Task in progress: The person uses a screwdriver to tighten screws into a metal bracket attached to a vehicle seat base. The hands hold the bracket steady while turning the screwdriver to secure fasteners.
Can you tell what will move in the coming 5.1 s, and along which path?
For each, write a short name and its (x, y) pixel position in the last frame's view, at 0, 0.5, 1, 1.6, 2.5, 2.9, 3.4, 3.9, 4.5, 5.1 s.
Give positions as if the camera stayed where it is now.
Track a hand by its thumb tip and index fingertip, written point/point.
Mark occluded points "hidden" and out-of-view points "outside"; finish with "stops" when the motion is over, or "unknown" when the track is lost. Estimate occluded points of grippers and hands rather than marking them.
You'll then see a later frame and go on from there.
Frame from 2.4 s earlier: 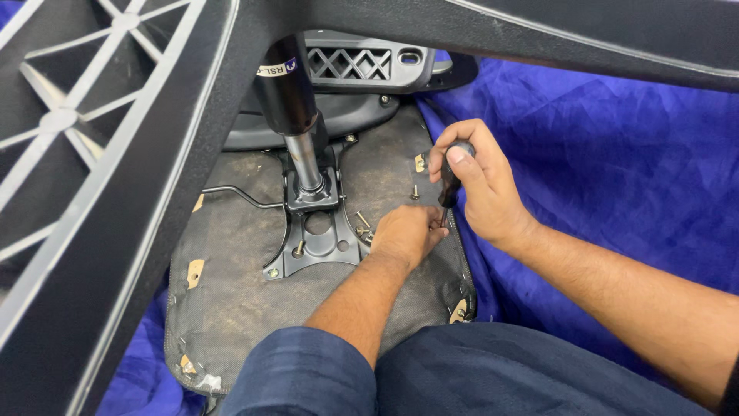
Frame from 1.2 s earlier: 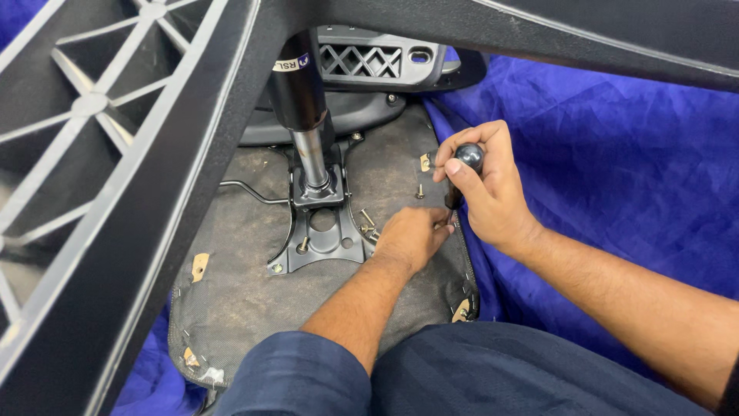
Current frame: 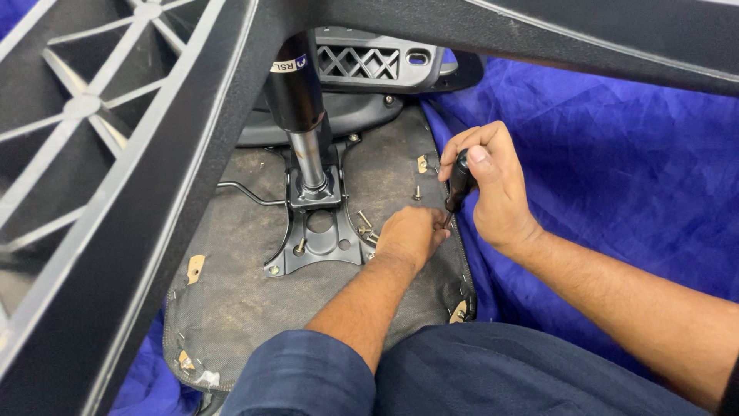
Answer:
right hand: (476, 148)/(465, 153) (483, 143)/(470, 141) (476, 145)/(454, 152) (463, 148)/(460, 146) (469, 151)/(451, 150) (450, 159)/(458, 147) (449, 161)/(445, 151) (451, 161)/(458, 148) (455, 166)/(438, 157) (441, 167)/(441, 145)

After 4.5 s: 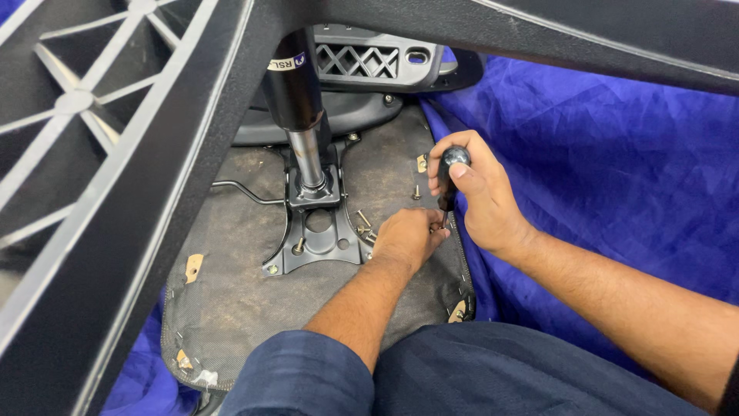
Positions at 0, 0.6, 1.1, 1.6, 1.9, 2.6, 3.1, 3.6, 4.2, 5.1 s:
black-handled screwdriver: (449, 185) (448, 182) (445, 180) (440, 180) (443, 179) (448, 178) (450, 177) (463, 179) (462, 178) (453, 180)
left hand: (447, 235)/(443, 221) (447, 236)/(439, 231) (447, 235)/(438, 233) (447, 235)/(435, 232) (452, 230)/(436, 223) (454, 211)/(437, 198) (455, 207)/(438, 186) (449, 222)/(440, 219) (452, 219)/(443, 214) (442, 230)/(443, 216)
right hand: (454, 165)/(438, 157) (440, 166)/(441, 144) (429, 183)/(443, 148) (429, 184)/(433, 136) (434, 186)/(434, 135) (440, 187)/(440, 140) (433, 189)/(440, 163) (451, 193)/(451, 149) (444, 201)/(456, 186) (445, 208)/(441, 166)

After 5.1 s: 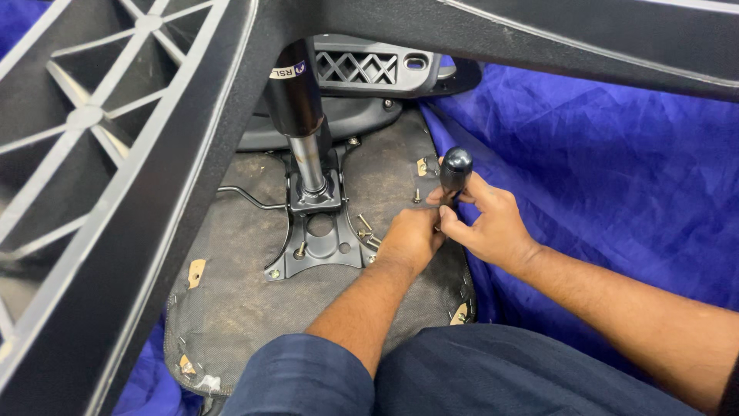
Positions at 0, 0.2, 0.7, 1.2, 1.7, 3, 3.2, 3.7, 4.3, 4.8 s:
right hand: (446, 211)/(441, 170) (451, 208)/(445, 185) (443, 209)/(452, 189) (449, 207)/(453, 183) (454, 210)/(449, 192) (453, 210)/(445, 190) (443, 212)/(449, 186) (446, 213)/(448, 194) (446, 212)/(450, 196) (445, 210)/(451, 188)

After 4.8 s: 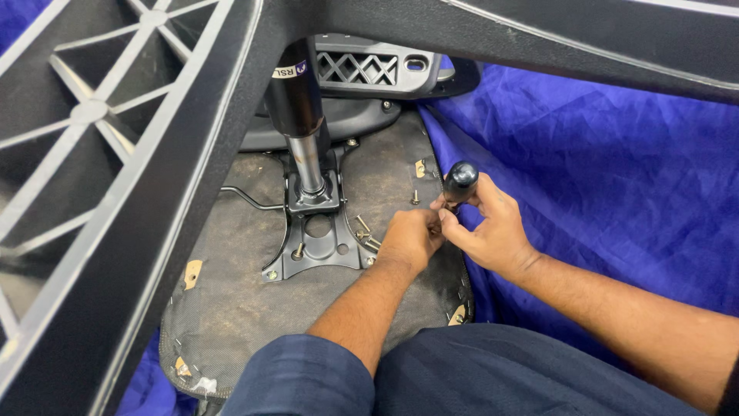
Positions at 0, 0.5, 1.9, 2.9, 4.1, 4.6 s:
right hand: (443, 211)/(449, 189) (454, 210)/(455, 177) (441, 209)/(437, 173) (449, 212)/(438, 172) (443, 213)/(440, 195) (441, 210)/(441, 186)

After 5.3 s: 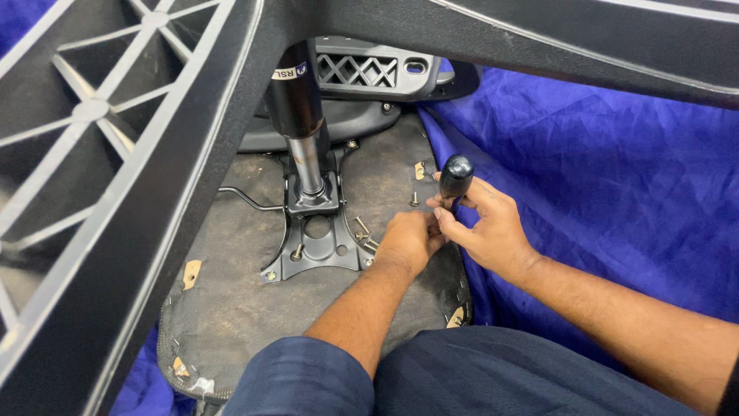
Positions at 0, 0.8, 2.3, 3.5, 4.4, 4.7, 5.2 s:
black-handled screwdriver: (453, 187) (460, 188) (460, 185) (467, 193) (454, 190) (464, 191) (459, 188)
right hand: (442, 211)/(438, 176) (444, 209)/(446, 187) (445, 209)/(449, 184) (447, 213)/(454, 194) (446, 216)/(443, 195) (451, 216)/(446, 195) (447, 212)/(449, 192)

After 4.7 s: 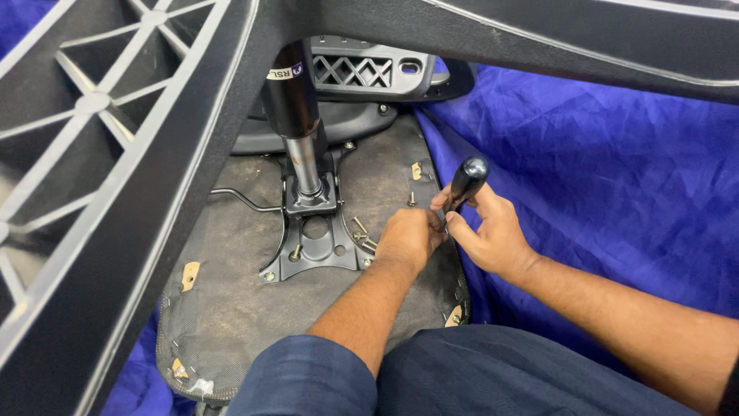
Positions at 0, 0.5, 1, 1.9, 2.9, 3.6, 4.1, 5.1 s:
right hand: (450, 214)/(445, 194) (446, 210)/(448, 190) (454, 213)/(447, 179) (452, 207)/(450, 181) (448, 205)/(456, 187) (451, 201)/(455, 172) stops

